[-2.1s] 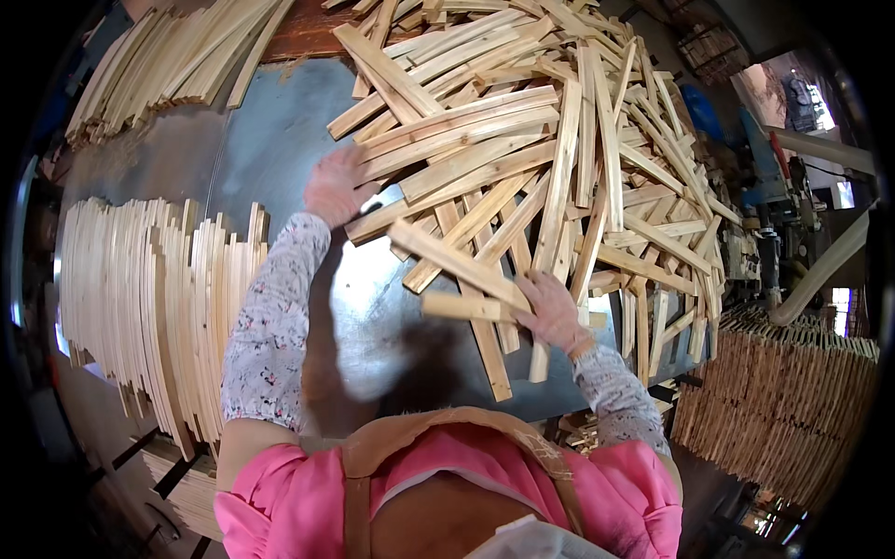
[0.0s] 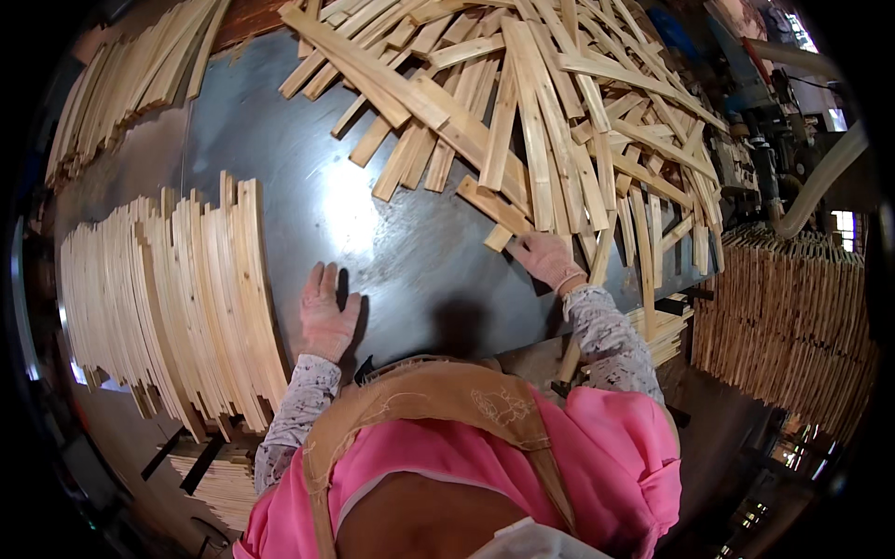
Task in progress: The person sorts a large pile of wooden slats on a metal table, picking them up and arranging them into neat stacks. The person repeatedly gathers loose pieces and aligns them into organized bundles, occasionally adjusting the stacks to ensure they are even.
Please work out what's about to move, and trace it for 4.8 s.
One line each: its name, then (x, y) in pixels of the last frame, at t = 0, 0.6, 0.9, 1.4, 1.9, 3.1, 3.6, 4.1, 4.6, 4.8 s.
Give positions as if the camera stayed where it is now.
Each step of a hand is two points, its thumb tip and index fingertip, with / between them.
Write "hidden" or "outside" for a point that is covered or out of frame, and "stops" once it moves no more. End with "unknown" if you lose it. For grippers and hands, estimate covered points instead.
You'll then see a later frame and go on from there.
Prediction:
knotty wooden slat: (501, 119) (518, 118) (431, 190) (319, 255) (328, 236) hidden hidden hidden hidden hidden
wooden slat: hidden (501, 128) (409, 180) (280, 273) (281, 287) hidden hidden hidden hidden hidden
wooden slat: (643, 84) (643, 84) (619, 69) (358, 221) (299, 286) hidden hidden hidden hidden hidden
long wooden slat: (364, 66) (364, 66) (364, 66) (364, 66) (364, 66) (476, 136) (389, 197) (463, 231) (315, 280) (323, 304)
left hand: (355, 303)/(330, 275) (521, 156)/(499, 155) (403, 280)/(384, 267) (296, 347)/(268, 336) (351, 330)/(327, 307) (225, 332)/(197, 319) (372, 252)/(354, 258) (414, 257)/(409, 248) (324, 324)/(286, 305) (369, 302)/(348, 280)
right hand: (518, 257)/(528, 256) (536, 124)/(527, 102) (564, 72)/(556, 50) (326, 158)/(328, 151) (337, 151)/(349, 117) (503, 146)/(508, 147) (525, 183)/(552, 160) (461, 239)/(463, 230) (547, 209)/(566, 179) (554, 198)/(560, 188)

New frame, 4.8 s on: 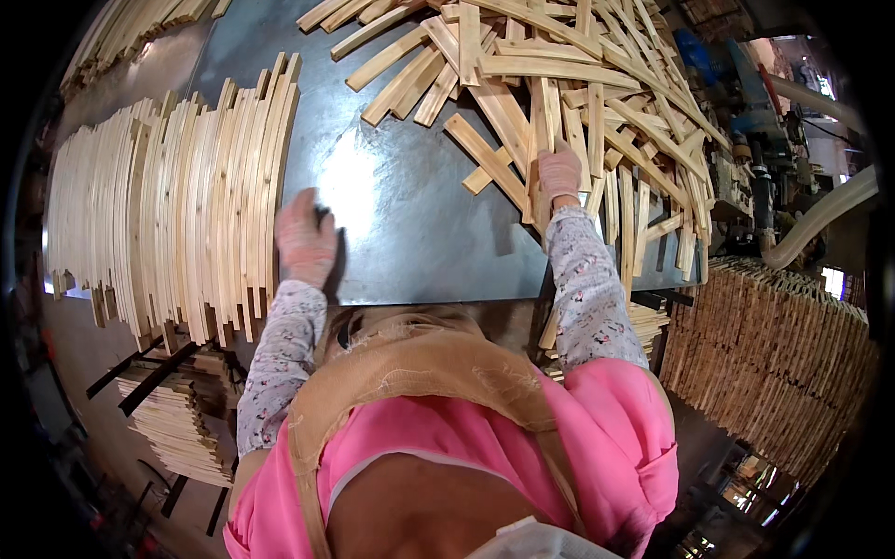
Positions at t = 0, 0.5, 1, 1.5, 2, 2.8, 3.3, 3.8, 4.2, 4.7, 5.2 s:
wooden slat: (543, 161) (381, 161) (264, 187) hidden hidden hidden hidden hidden hidden hidden hidden
wooden slat: hidden hidden (295, 136) (251, 130) (270, 170) (270, 170) hidden hidden hidden hidden hidden
wooden slat: hidden (456, 27) (359, 42) (280, 174) (265, 186) hidden hidden hidden hidden hidden hidden
wooden slat: hidden hidden hidden hidden outside (365, 86) (287, 141) (288, 151) (288, 151) hidden hidden
wooden slat: hidden hidden hidden hidden hidden outside (439, 35) (299, 172) (289, 190) (289, 190) hidden
wide wooden slat: hidden hidden hidden hidden hidden hidden hidden (535, 41) (440, 80) (358, 145) (310, 163)
wooden slat: hidden hidden hidden hidden hidden hidden hidden hidden hidden (446, 52) (524, 74)
left hand: (323, 222)/(306, 198) (369, 227)/(370, 229) (306, 178)/(314, 168) (269, 175)/(278, 161) (335, 142)/(335, 135) (391, 126)/(389, 132) (321, 171)/(301, 149) (302, 248)/(273, 225) (424, 170)/(421, 170) (372, 201)/(341, 183) (372, 188)/(344, 153)
right hand: (525, 149)/(532, 141) (432, 134)/(430, 130) (388, 100)/(404, 68) (299, 284)/(301, 270) (368, 56)/(368, 54) (414, 54)/(436, 32) (442, 93)/(457, 78) (515, 84)/(539, 72) (452, 78)/(450, 73) (431, 122)/(441, 100) (521, 150)/(551, 132)

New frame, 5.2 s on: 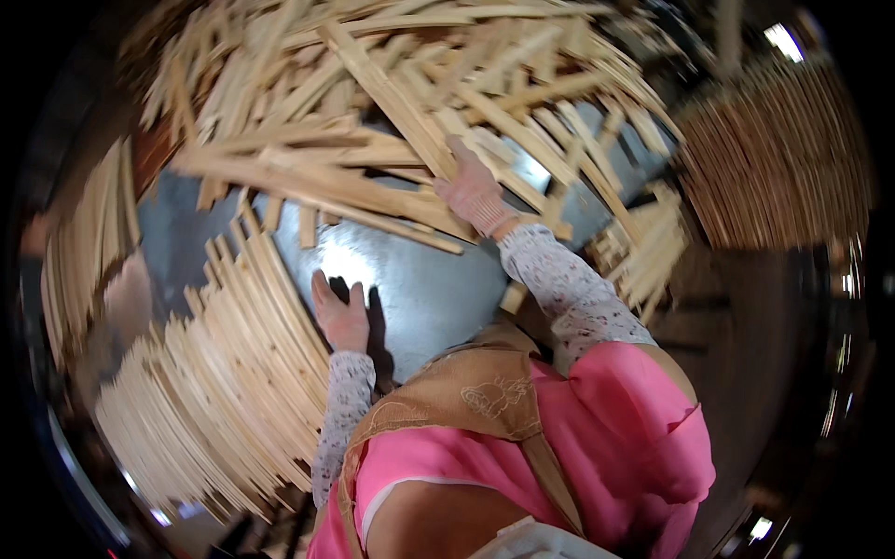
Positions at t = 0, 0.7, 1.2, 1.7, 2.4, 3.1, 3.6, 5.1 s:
wooden slat: (399, 112) (657, 296) hidden hidden hidden hidden hidden hidden
wooden slat: hidden (317, 228) (354, 297) (375, 327) (308, 324) (303, 312) hidden hidden
wooden slat: hidden hidden hidden (365, 291) (314, 311) (307, 298) hidden hidden
wooden slat: hidden hidden hidden hidden (233, 185) (378, 265) (357, 303) (297, 453)
left hand: (354, 286)/(314, 274) (334, 205)/(334, 203) (346, 268)/(327, 261) (348, 312)/(353, 308) (340, 335)/(316, 318) (343, 344)/(327, 325) (285, 477)/(274, 485) (272, 471)/(281, 454)
right hand: (446, 175)/(460, 139) (636, 278)/(635, 278) (658, 234)/(660, 230) (371, 301)/(364, 308) (290, 229)/(273, 200) (430, 341)/(425, 302) (320, 308)/(325, 274) (258, 461)/(233, 478)

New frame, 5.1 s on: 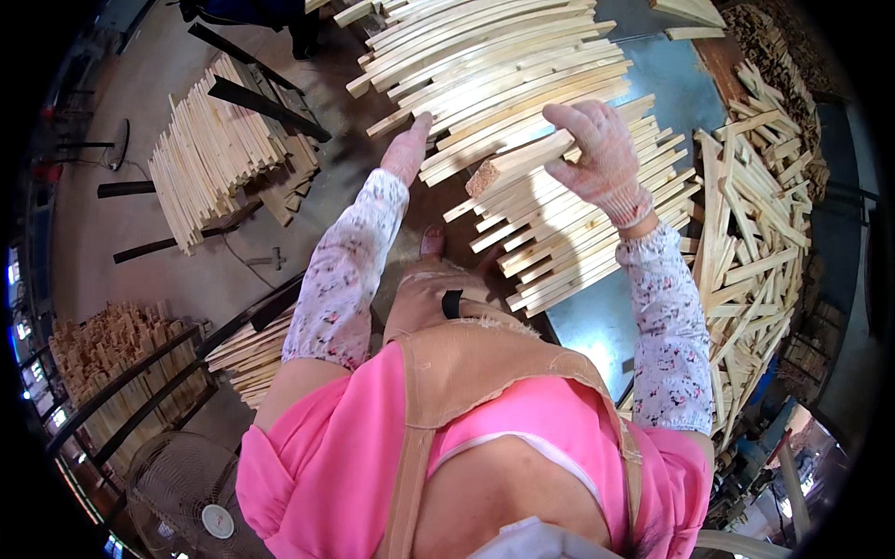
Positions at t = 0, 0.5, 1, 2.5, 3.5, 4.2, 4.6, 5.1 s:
wooden slat: (529, 158) (573, 57) (791, 94) (681, 293) (512, 500) hidden hidden hidden
wooden slat: hidden (565, 32) (803, 111) hidden hidden hidden hidden hidden
knotty wooden slat: (623, 424) (623, 424) (623, 424) (623, 424) (623, 424) (625, 289) (636, 247) (628, 233)
long wooden slat: (627, 456) (627, 456) (627, 456) (627, 456) (627, 456) (615, 442) (619, 326) (611, 278)
left hand: (433, 113)/(437, 126) (537, 46)/(548, 47) (616, 88)/(606, 39) (431, 49)/(441, 28) (579, 382)/(606, 365) (543, 295)/(552, 280) (588, 245)/(588, 263) (561, 299)/(564, 264)
right hand: (553, 156)/(552, 111) (570, 74)/(583, 18) unknown

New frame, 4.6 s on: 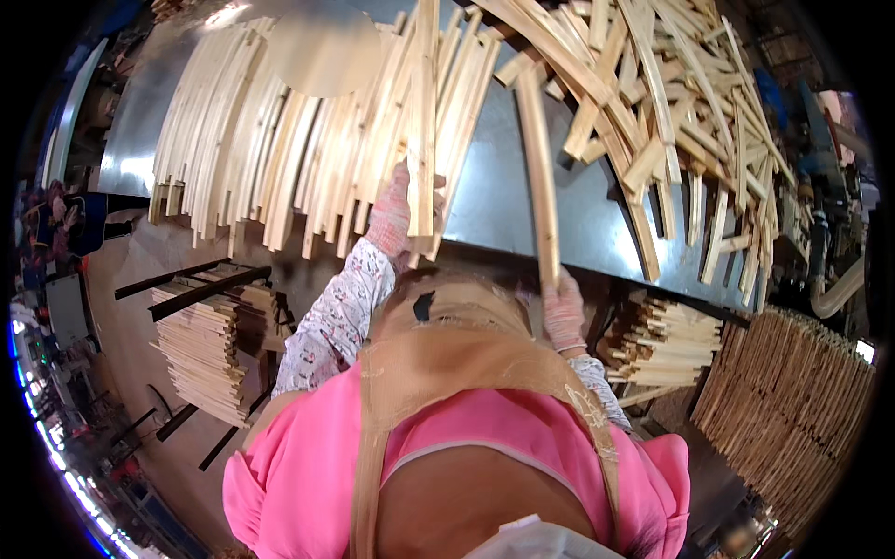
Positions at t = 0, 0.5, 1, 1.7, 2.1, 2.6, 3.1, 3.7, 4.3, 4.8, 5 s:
bundle of aligned wooden slats: (378, 133) (378, 133) (382, 139) (426, 159) (423, 158) (419, 147) (389, 43) (384, 74) (395, 155) (349, 139) (303, 132)
long wooden slat: (538, 179) (459, 157) (482, 164) hidden hidden hidden hidden hidden hidden hidden hidden
left hand: (396, 163)/(431, 170) (418, 223)/(410, 193) (276, 214)/(253, 219) (335, 142)/(314, 132) (345, 157)/(320, 146) (339, 164)/(318, 149) (256, 65)/(228, 44) (232, 89)/(245, 70) (294, 186)/(290, 166) (261, 140)/(257, 134) (221, 126)/(219, 126)
right hand: (548, 284)/(555, 269) (445, 162)/(454, 156) (484, 172)/(489, 178) (502, 136)/(513, 119) (500, 130)/(509, 122) (507, 124)/(510, 121) (522, 20)/(529, 13) (487, 66)/(492, 42) (489, 192)/(494, 168) (432, 168)/(426, 157) (366, 142)/(361, 137)

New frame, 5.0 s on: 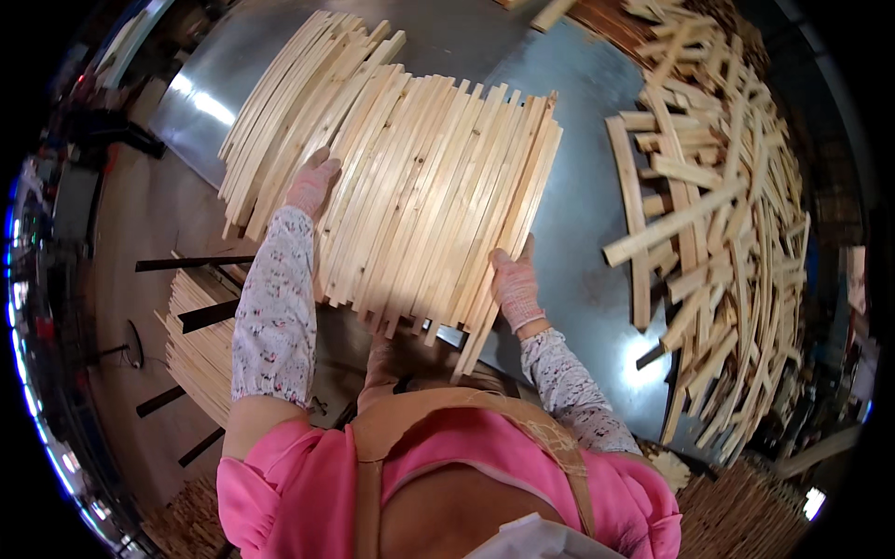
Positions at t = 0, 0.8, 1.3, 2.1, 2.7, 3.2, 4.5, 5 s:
bundle of aligned wooden slats: (427, 210) (289, 118) (300, 110) stops
small batch of aligned wooden slats: (296, 119) (296, 119) (234, 70) (231, 68) (223, 87) (219, 108) (308, 9) (308, 9)
wooden slat: hidden hidden hidden hidden hidden hidden (694, 212) (570, 166)
left hand: (337, 161)/(329, 151) (251, 119)/(252, 104) (211, 117)/(221, 102) (225, 105)/(225, 89) (261, 107)/(256, 98) (230, 119)/(223, 120) (371, 150)/(372, 134) (547, 202)/(553, 194)
right hand: (497, 263)/(493, 254) (374, 156)/(414, 141) (310, 49)/(320, 33) (337, 40)/(352, 33) (268, 31)/(292, 0) (333, 52)/(350, 23) (633, 246)/(654, 251) (666, 163)/(658, 170)

